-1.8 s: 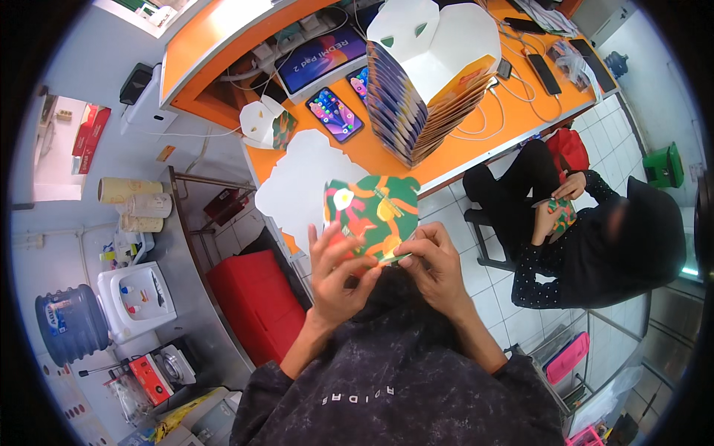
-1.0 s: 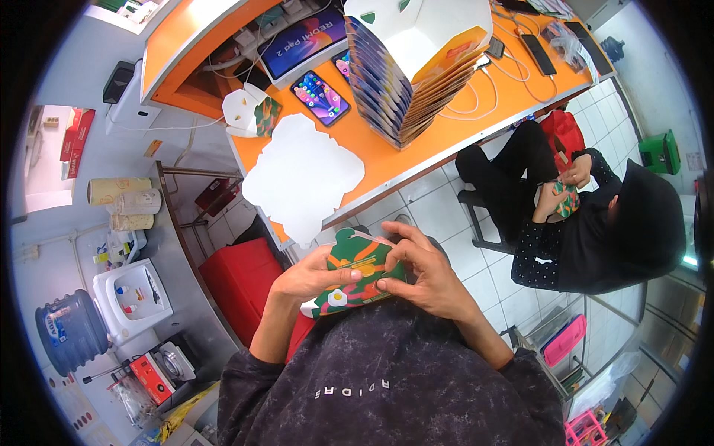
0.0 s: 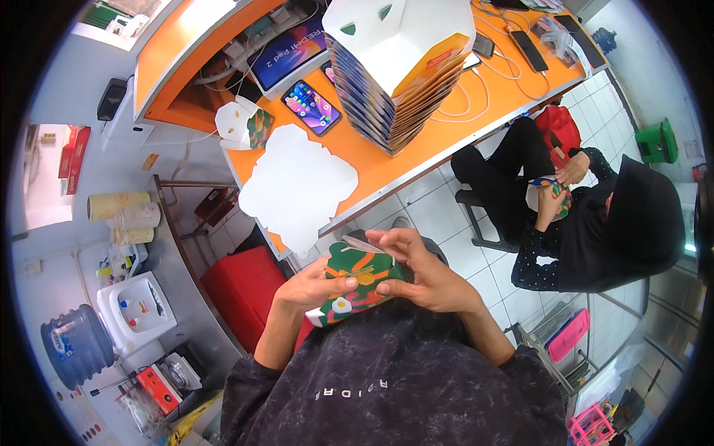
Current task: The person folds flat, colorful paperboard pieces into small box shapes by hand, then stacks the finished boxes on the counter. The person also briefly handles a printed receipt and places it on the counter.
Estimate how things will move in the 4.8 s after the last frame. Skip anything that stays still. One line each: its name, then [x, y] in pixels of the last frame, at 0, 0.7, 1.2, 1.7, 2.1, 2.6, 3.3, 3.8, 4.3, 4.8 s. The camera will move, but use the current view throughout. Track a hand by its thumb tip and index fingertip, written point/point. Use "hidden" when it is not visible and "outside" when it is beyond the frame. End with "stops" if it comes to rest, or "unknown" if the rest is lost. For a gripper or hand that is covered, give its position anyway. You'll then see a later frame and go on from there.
colorful paperboard box: [355, 281] [351, 264] [341, 238] [340, 240] [330, 240] [339, 241] [346, 247] [344, 231] [248, 188] [226, 124]
left hand: [353, 281]/[369, 261] [331, 258]/[346, 235] [305, 221]/[331, 205] [335, 242]/[347, 225] [347, 256]/[344, 235] [349, 257]/[340, 226] [350, 261]/[349, 232] [354, 276]/[364, 251] [273, 223]/[277, 205] [235, 134]/[230, 119]
right hand: [380, 286]/[375, 241] [373, 260]/[374, 211] [368, 295]/[354, 256] [372, 293]/[361, 273] [366, 278]/[372, 267] [374, 258]/[388, 261] [375, 264]/[386, 245] [367, 253]/[387, 200] [342, 204]/[352, 182] [325, 256]/[311, 242]

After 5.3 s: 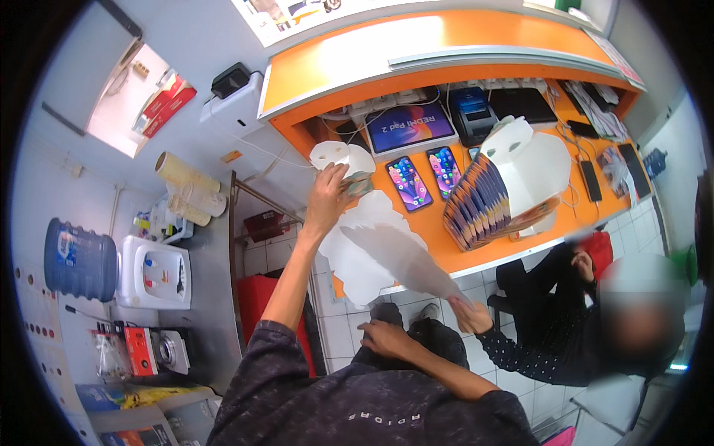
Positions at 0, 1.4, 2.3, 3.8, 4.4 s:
colorful paperboard box: [359, 262] [368, 245] [362, 283] [361, 282] [389, 328]
left hand: [345, 194]/[343, 168] [350, 293]/[332, 288] [365, 328]/[354, 284] [404, 325]/[400, 315] [396, 334]/[405, 318]
right hand: [366, 341]/[362, 326] [402, 272]/[395, 263] [376, 355]/[380, 302] [414, 325]/[414, 310] [430, 344]/[432, 332]

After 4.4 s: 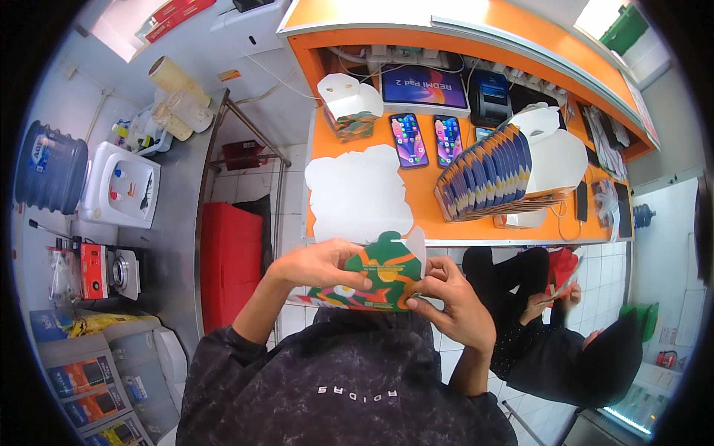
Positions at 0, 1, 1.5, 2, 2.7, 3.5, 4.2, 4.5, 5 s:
colorful paperboard box: [368, 277] [380, 279] [377, 280] [382, 252] [375, 236] [378, 241] [386, 240] [388, 248] [383, 214]
left hand: [373, 286]/[382, 271] [380, 303]/[397, 279] [380, 296]/[399, 268] [372, 226]/[385, 219] [381, 252]/[383, 229] [386, 255]/[384, 226] [387, 257]/[387, 229] [391, 260]/[397, 240] [378, 277]/[402, 266]
right hand: [407, 304]/[411, 291] [414, 293]/[418, 280] [417, 278]/[432, 261] [377, 309]/[379, 269] [388, 285]/[399, 273] [392, 282]/[401, 272] [414, 267]/[424, 274] [407, 265]/[429, 241] [426, 249]/[454, 205]

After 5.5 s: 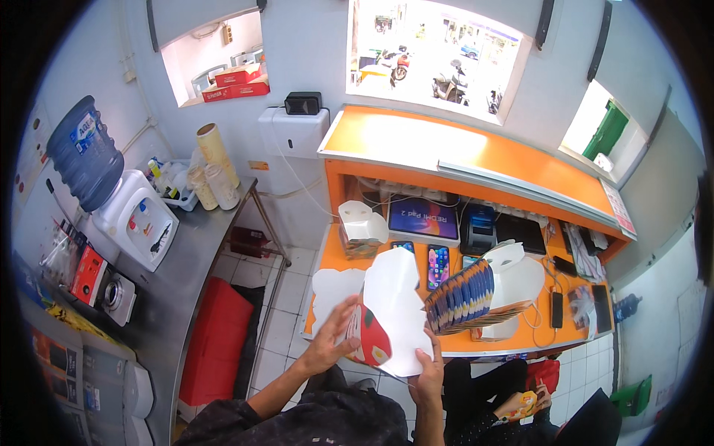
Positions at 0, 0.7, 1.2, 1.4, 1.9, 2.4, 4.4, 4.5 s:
colorful paperboard box: [388, 314] [391, 329] [395, 334] [384, 321] [382, 321] [363, 371] [374, 341] [374, 341]
left hand: [356, 338]/[345, 293] [392, 365]/[397, 328] [387, 361]/[394, 342] [385, 360]/[388, 346] [385, 370]/[383, 352] [368, 378]/[376, 369] [375, 345]/[380, 333] [375, 346]/[380, 333]
right hand: [418, 351]/[423, 329] [396, 358]/[393, 344] [396, 357]/[410, 340] [396, 359]/[401, 346] [390, 363]/[393, 353] [388, 385]/[394, 377] [378, 379]/[383, 369] [378, 378]/[384, 369]

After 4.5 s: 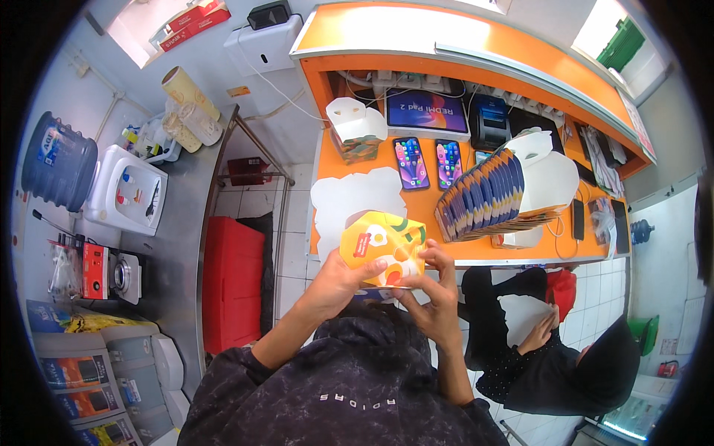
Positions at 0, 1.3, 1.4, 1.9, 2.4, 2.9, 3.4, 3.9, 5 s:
colorful paperboard box: [382, 251] [389, 248] [380, 238] [364, 141] [350, 118] [390, 164] [386, 154] [383, 153] [373, 152]
left hand: [383, 257]/[387, 241] [396, 257]/[400, 238] [398, 250]/[399, 232] [341, 231]/[328, 192] [335, 123]/[328, 116] [371, 173]/[366, 152] [356, 174]/[355, 163] [341, 159]/[329, 138] [327, 227]/[319, 206]
right hand: [391, 295]/[397, 284] [391, 273]/[426, 239] [378, 285]/[420, 233] [369, 173]/[393, 133] [377, 129]/[378, 111] [388, 199]/[419, 183] [380, 187]/[397, 184] [392, 155]/[419, 144] [372, 240]/[388, 220]

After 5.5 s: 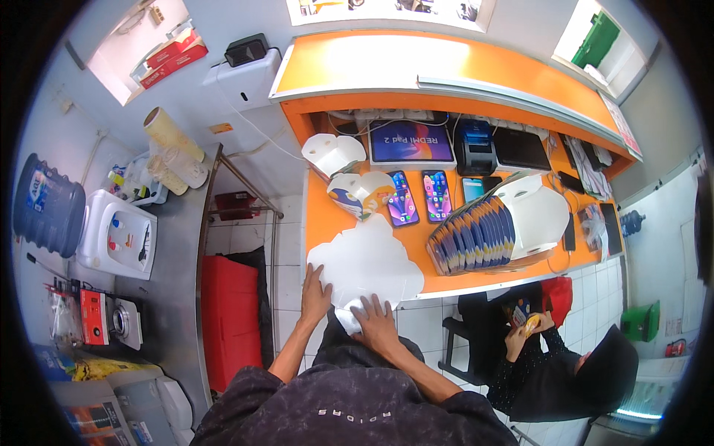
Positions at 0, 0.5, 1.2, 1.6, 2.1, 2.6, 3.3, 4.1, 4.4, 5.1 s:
colorful paperboard box blank: [365, 268] [364, 272] [371, 275] [369, 274] [369, 270] [331, 261] [345, 294] [359, 292] [349, 295] [349, 293]
left hand: [329, 286]/[320, 267] [326, 293]/[316, 280] [314, 307]/[317, 299] [318, 306]/[331, 300] [311, 306]/[313, 299] [355, 342]/[343, 305] [375, 331]/[381, 311] [385, 358]/[368, 322] [352, 329]/[361, 311] [368, 346]/[373, 316]
right hand: [355, 338]/[353, 309] [363, 328]/[357, 320] [354, 324]/[350, 316] [349, 325]/[350, 318] [358, 323]/[355, 314] [353, 335]/[355, 299] [382, 330]/[377, 319] [413, 306]/[425, 283] [397, 342]/[396, 316] [394, 339]/[406, 327]

